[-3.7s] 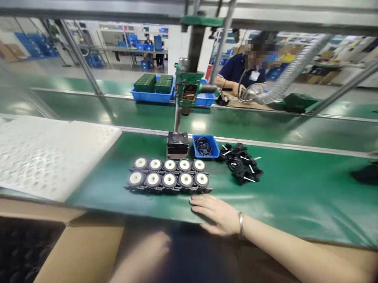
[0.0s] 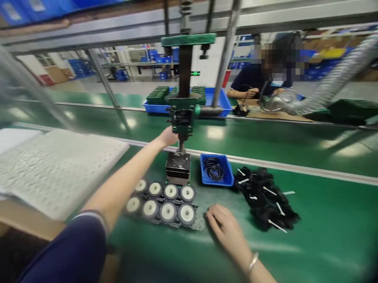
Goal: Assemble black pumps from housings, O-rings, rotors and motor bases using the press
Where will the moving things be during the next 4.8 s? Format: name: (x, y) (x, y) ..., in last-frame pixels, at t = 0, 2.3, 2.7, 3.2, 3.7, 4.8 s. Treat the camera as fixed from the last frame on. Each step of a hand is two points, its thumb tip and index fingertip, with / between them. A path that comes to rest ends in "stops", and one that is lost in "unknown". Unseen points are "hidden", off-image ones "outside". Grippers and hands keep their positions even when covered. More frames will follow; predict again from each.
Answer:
black motor base with white rotor: (187, 215) hidden hidden hidden (197, 225) (197, 224)
black pump housing with shaft: hidden hidden hidden hidden (225, 202) (203, 213)

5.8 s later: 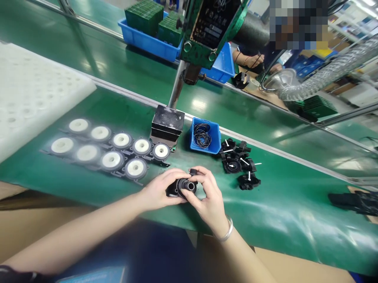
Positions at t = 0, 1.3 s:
left hand: (186, 199)/(190, 177) (189, 206)/(193, 178)

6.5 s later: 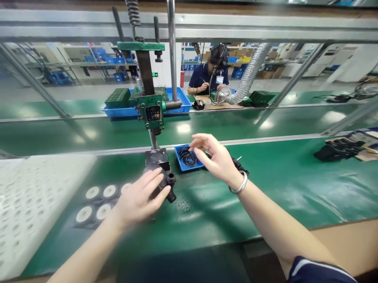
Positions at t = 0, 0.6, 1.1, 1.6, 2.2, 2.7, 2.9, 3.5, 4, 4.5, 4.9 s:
black motor base with white rotor: (161, 186) (197, 199) (203, 198) (234, 182) (279, 184) hidden hidden hidden hidden hidden hidden
black pump housing with shaft: (168, 183) (202, 191) (205, 191) (237, 179) (284, 178) hidden hidden hidden hidden hidden hidden
black motor base with white rotor: (161, 185) (161, 185) (161, 185) (161, 185) (161, 185) (161, 185) (161, 185) (144, 188) (193, 211) (187, 207) (186, 205)
black pump housing with shaft: hidden hidden hidden hidden (243, 177) (243, 177) (243, 177) (240, 179) (238, 172) (236, 173) (210, 174)
left hand: (157, 190)/(168, 185) (204, 207)/(195, 186) (211, 218)/(202, 190) (216, 227)/(198, 189) (204, 216)/(200, 198) (202, 216)/(200, 200) (204, 215)/(203, 201) (165, 193)/(172, 177) (199, 220)/(200, 197) (190, 215)/(184, 193) (189, 212)/(183, 191)
right hand: (196, 149)/(193, 138) (200, 197)/(198, 177) unknown

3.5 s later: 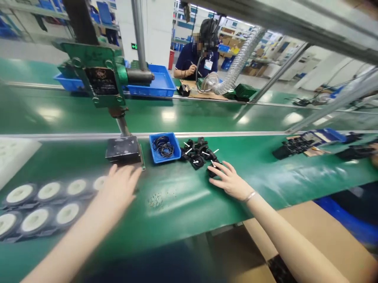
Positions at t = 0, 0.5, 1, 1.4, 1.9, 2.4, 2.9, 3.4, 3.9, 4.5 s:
black motor base with white rotor: (102, 184) (161, 206) (156, 202) (154, 201) (153, 202) (149, 203) (147, 204) (147, 203) (144, 207) (146, 207)
black pump housing with shaft: (214, 171) (213, 164) (210, 167) (183, 167) (152, 183) (151, 190) (153, 196) stops
left hand: (131, 188)/(140, 170) (166, 216)/(170, 192) (158, 210)/(154, 187) (156, 208)/(152, 186) (158, 211)/(148, 182) (158, 211)/(149, 182) (157, 212)/(149, 184) (157, 212)/(151, 185) (155, 211)/(152, 192) (155, 211)/(153, 193)
right hand: (221, 180)/(211, 181) (214, 173)/(209, 173) (220, 165)/(216, 163) (190, 158)/(177, 160) (152, 179)/(156, 177) (151, 192)/(153, 184) (149, 205)/(154, 194) (150, 204)/(154, 194) (150, 204)/(154, 195) (149, 204)/(156, 197)

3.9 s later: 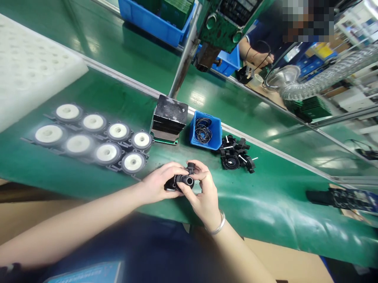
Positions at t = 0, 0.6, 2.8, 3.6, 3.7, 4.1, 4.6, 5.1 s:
black motor base with white rotor: (174, 183) (174, 184) (188, 93) stops
black pump housing with shaft: (186, 180) (186, 181) (195, 82) (190, 82) (189, 85) (190, 83) stops
left hand: (182, 192)/(189, 175) (180, 191)/(187, 175) (195, 107)/(187, 82) (187, 107)/(184, 82) (187, 108)/(183, 82) (185, 108)/(181, 82) stops

